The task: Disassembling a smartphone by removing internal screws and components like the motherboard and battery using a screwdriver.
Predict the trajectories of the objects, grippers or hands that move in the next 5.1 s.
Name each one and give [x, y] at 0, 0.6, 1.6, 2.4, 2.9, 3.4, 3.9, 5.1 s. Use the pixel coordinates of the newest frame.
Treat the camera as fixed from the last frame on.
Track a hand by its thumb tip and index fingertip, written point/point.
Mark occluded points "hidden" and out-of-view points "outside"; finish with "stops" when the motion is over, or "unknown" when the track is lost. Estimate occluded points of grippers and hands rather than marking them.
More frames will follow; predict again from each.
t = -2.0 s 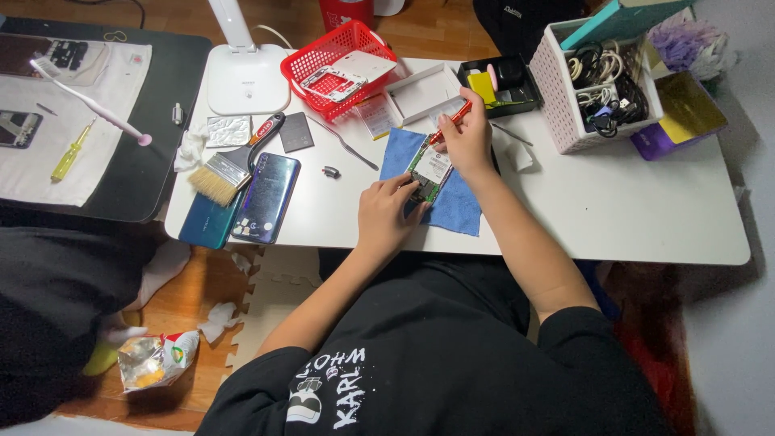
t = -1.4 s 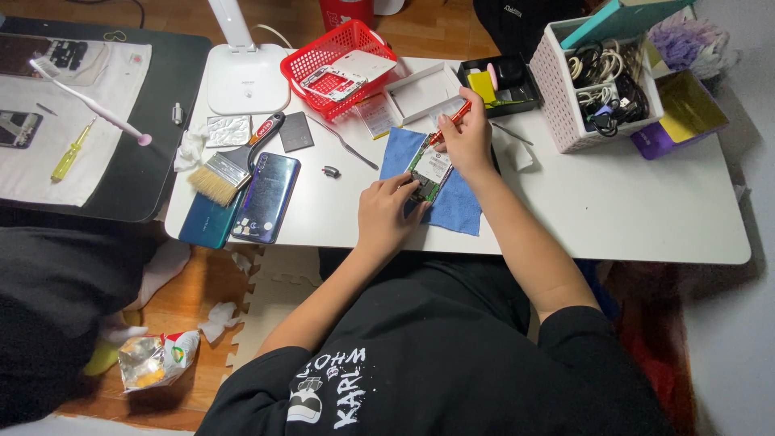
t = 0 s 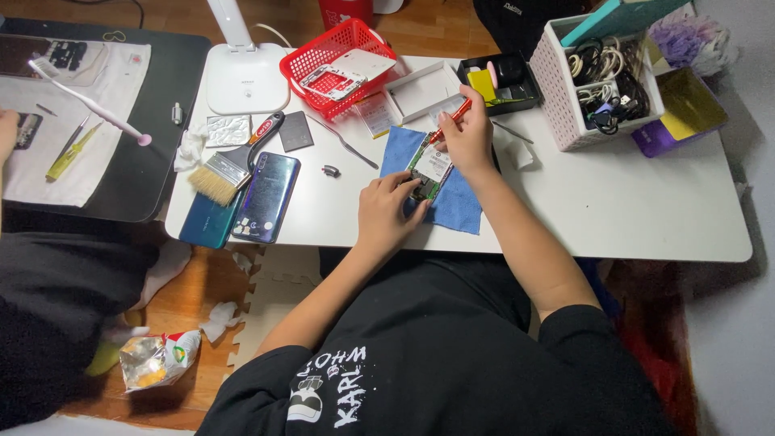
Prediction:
red precision screwdriver: [451, 121] [437, 130] [428, 139] [429, 145] [436, 140] stops
left hand: [425, 202]/[418, 183] [420, 187]/[406, 170] [415, 183]/[409, 180] stops
right hand: [445, 115]/[461, 88] [423, 122]/[433, 100] [417, 127]/[425, 104] [421, 135]/[425, 110] [428, 126]/[433, 104] stops

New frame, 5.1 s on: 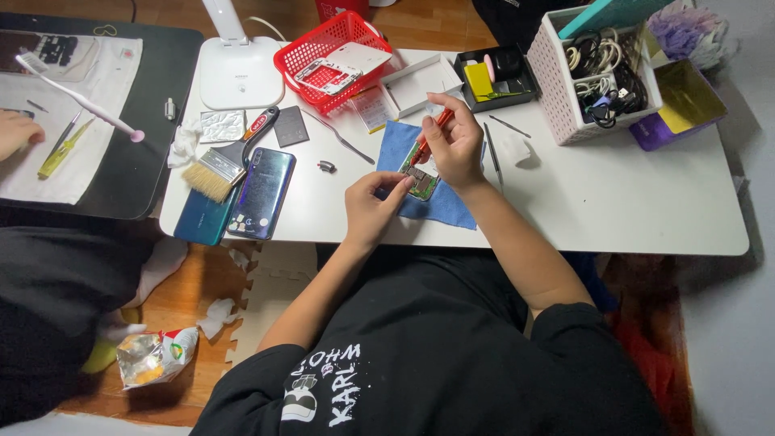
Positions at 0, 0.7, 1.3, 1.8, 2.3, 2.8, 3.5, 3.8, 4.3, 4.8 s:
left hand: [413, 180]/[406, 177] [411, 181]/[406, 180] [411, 181]/[405, 179] [412, 181]/[406, 180] [421, 193]/[415, 182] stops
right hand: [428, 118]/[429, 98] [426, 121]/[427, 99] [425, 121]/[426, 98] [421, 126]/[423, 103] [439, 108]/[443, 86] [425, 112]/[427, 88] [424, 114]/[426, 89] [420, 115]/[418, 88] [411, 119]/[409, 89] [418, 115]/[414, 86]

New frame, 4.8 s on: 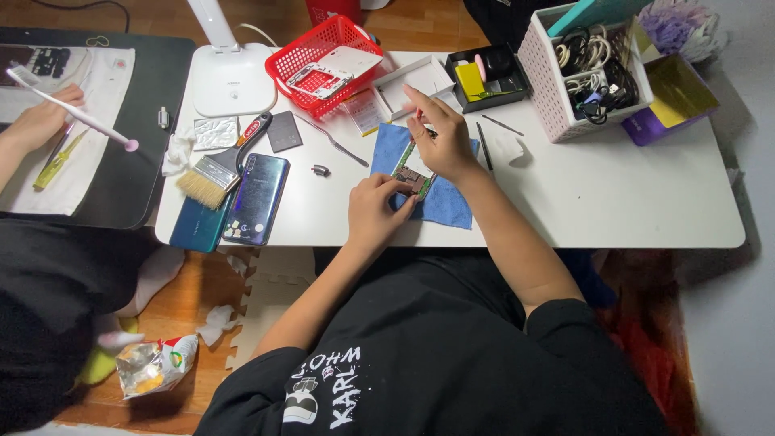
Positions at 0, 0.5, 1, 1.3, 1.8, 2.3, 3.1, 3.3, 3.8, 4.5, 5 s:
red precision screwdriver: [418, 122] [414, 122] [417, 123] [416, 123] [419, 123] [416, 123] [415, 128] [416, 126] [418, 128] [473, 94] [466, 97]
right hand: [410, 117]/[405, 88] [405, 118]/[400, 87] [409, 119]/[404, 85] [407, 121]/[404, 87] [414, 120]/[410, 87] [412, 118]/[406, 87] [401, 125]/[401, 96] [407, 125]/[403, 91] [408, 127]/[404, 100] [468, 87]/[475, 71] [458, 92]/[465, 80]

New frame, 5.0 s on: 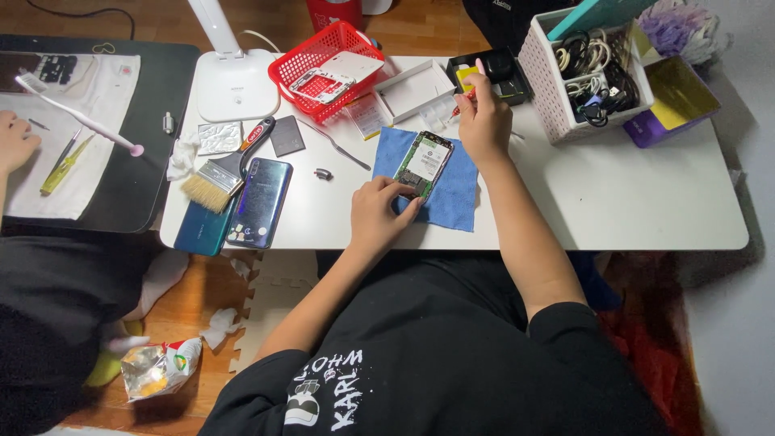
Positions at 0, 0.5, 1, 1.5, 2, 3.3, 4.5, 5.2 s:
red precision screwdriver: [466, 101] [467, 100] [448, 113] [430, 125] [428, 128] [428, 128] [415, 137] [417, 137]
left hand: [420, 201]/[413, 193] [419, 200]/[413, 194] [419, 200]/[413, 194] [417, 201]/[411, 193] [417, 201]/[411, 193] [417, 201]/[411, 194] [406, 182]/[396, 175] [404, 181]/[397, 178]
right hand: [459, 95]/[465, 84] [462, 93]/[471, 84] [442, 106]/[450, 90] [427, 115]/[432, 100] [422, 120]/[428, 104] [422, 120]/[428, 104] [409, 129]/[413, 110] [411, 129]/[414, 110]

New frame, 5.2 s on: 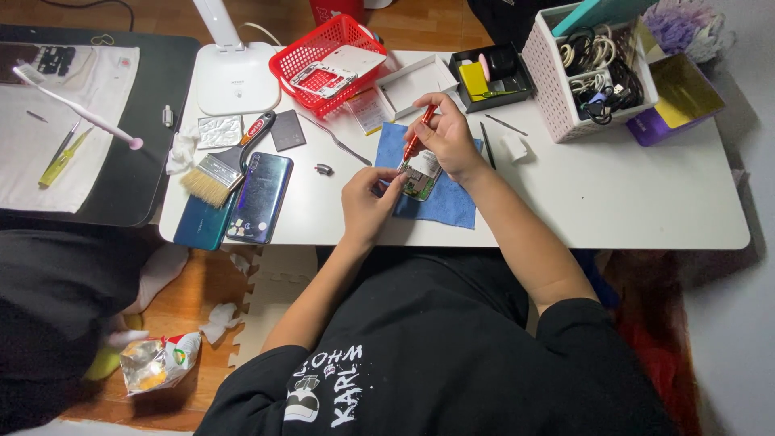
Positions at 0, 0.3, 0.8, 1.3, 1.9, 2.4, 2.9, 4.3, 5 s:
left hand: [406, 176]/[399, 174] [404, 176]/[399, 173] [404, 177]/[397, 176] [405, 178]/[398, 176] [419, 190]/[411, 185] stops
right hand: [413, 124]/[417, 104] [413, 123]/[417, 104] [413, 124]/[417, 104] [412, 126]/[415, 106] [429, 111]/[431, 84] [408, 126]/[404, 101] [409, 127]/[403, 104] [404, 126]/[395, 96] [400, 134]/[401, 102]

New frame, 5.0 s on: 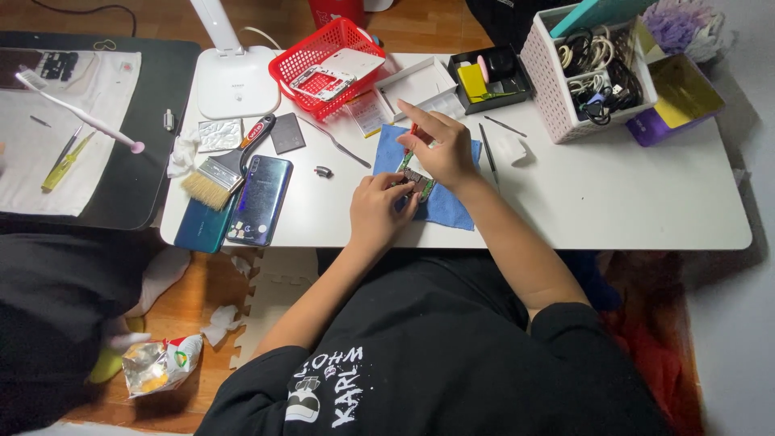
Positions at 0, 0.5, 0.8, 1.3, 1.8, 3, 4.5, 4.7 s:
red precision screwdriver: [413, 136] [411, 135] [410, 136] [413, 137] [406, 141] [471, 101] stops
left hand: [415, 196]/[413, 187] [416, 195]/[412, 185] [415, 195]/[412, 186] [415, 195]/[412, 186] [416, 195]/[413, 186] [419, 196]/[412, 184] [430, 108]/[424, 110] [428, 110]/[425, 110]
right hand: [400, 136]/[401, 104] [401, 132]/[398, 108] [403, 133]/[402, 108] [400, 134]/[401, 111] [400, 136]/[392, 113] [467, 93]/[475, 75] [472, 81]/[454, 84] [467, 83]/[456, 100]

